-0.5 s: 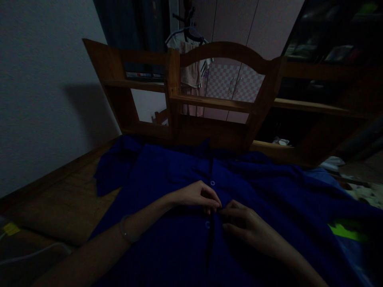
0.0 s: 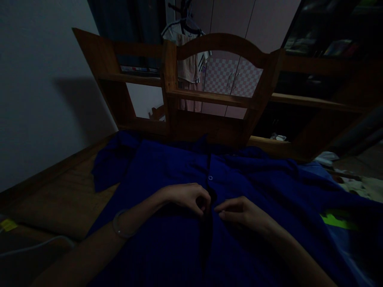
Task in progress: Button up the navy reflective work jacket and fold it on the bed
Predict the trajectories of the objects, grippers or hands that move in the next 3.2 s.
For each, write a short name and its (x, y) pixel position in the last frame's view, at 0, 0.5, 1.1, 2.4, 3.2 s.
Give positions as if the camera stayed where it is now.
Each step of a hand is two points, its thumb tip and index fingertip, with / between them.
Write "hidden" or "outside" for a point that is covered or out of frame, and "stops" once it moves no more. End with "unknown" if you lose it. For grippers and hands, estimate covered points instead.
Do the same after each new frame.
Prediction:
navy reflective work jacket: (211, 214) (214, 217) (221, 204) (218, 208) (220, 210)
left hand: (204, 220)/(208, 215) (204, 217)/(206, 216) (222, 198)/(220, 196) (220, 200)/(215, 201) (222, 206)/(219, 200)
right hand: (222, 215)/(216, 213) (225, 213)/(218, 210) (232, 197)/(227, 196) (224, 199)/(226, 201) (224, 204)/(226, 205)

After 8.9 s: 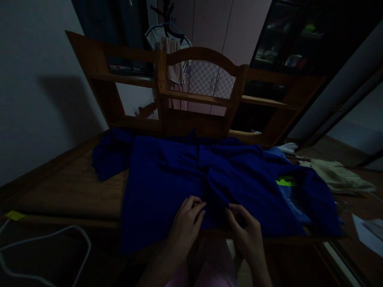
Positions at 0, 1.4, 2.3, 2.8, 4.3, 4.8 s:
left hand: (203, 210)/(210, 203) (214, 208)/(213, 208) (210, 211)/(209, 205) (212, 212)/(212, 208) (211, 208)/(207, 211) (211, 209)/(208, 209)
right hand: (230, 212)/(228, 206) (226, 215)/(224, 213) (223, 219)/(216, 208) (224, 218)/(219, 211) (220, 211)/(217, 213) (218, 211)/(217, 214)

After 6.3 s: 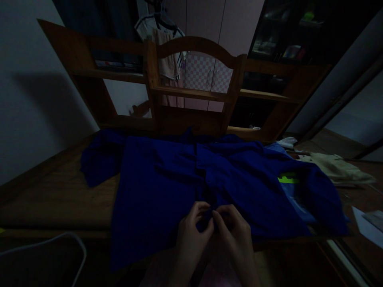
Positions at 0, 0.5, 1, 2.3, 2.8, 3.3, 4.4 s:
navy reflective work jacket: (204, 187) (204, 188) (204, 188) hidden hidden (195, 205) (191, 180)
left hand: (210, 218)/(209, 208) (209, 218)/(213, 219) (212, 219)/(217, 213) unknown

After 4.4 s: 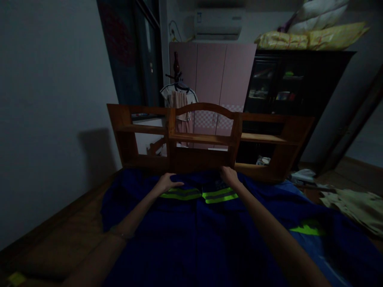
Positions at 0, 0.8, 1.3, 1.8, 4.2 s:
navy reflective work jacket: (200, 227) (198, 227) (197, 230) (200, 236) (199, 235)
right hand: (221, 173)/(220, 171) (218, 165)/(215, 164) (202, 157)/(210, 159) (222, 165)/(222, 162) (232, 175)/(230, 176)

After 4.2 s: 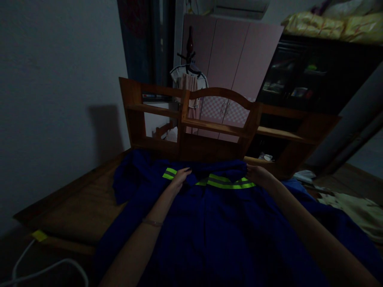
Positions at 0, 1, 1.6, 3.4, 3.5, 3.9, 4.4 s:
navy reflective work jacket: (206, 217) (208, 216) (206, 217) (207, 205) (207, 206) (207, 207) (208, 212)
left hand: (192, 171)/(193, 167) (190, 162)/(191, 164) (195, 176)/(194, 178) (195, 150)/(190, 144) unknown

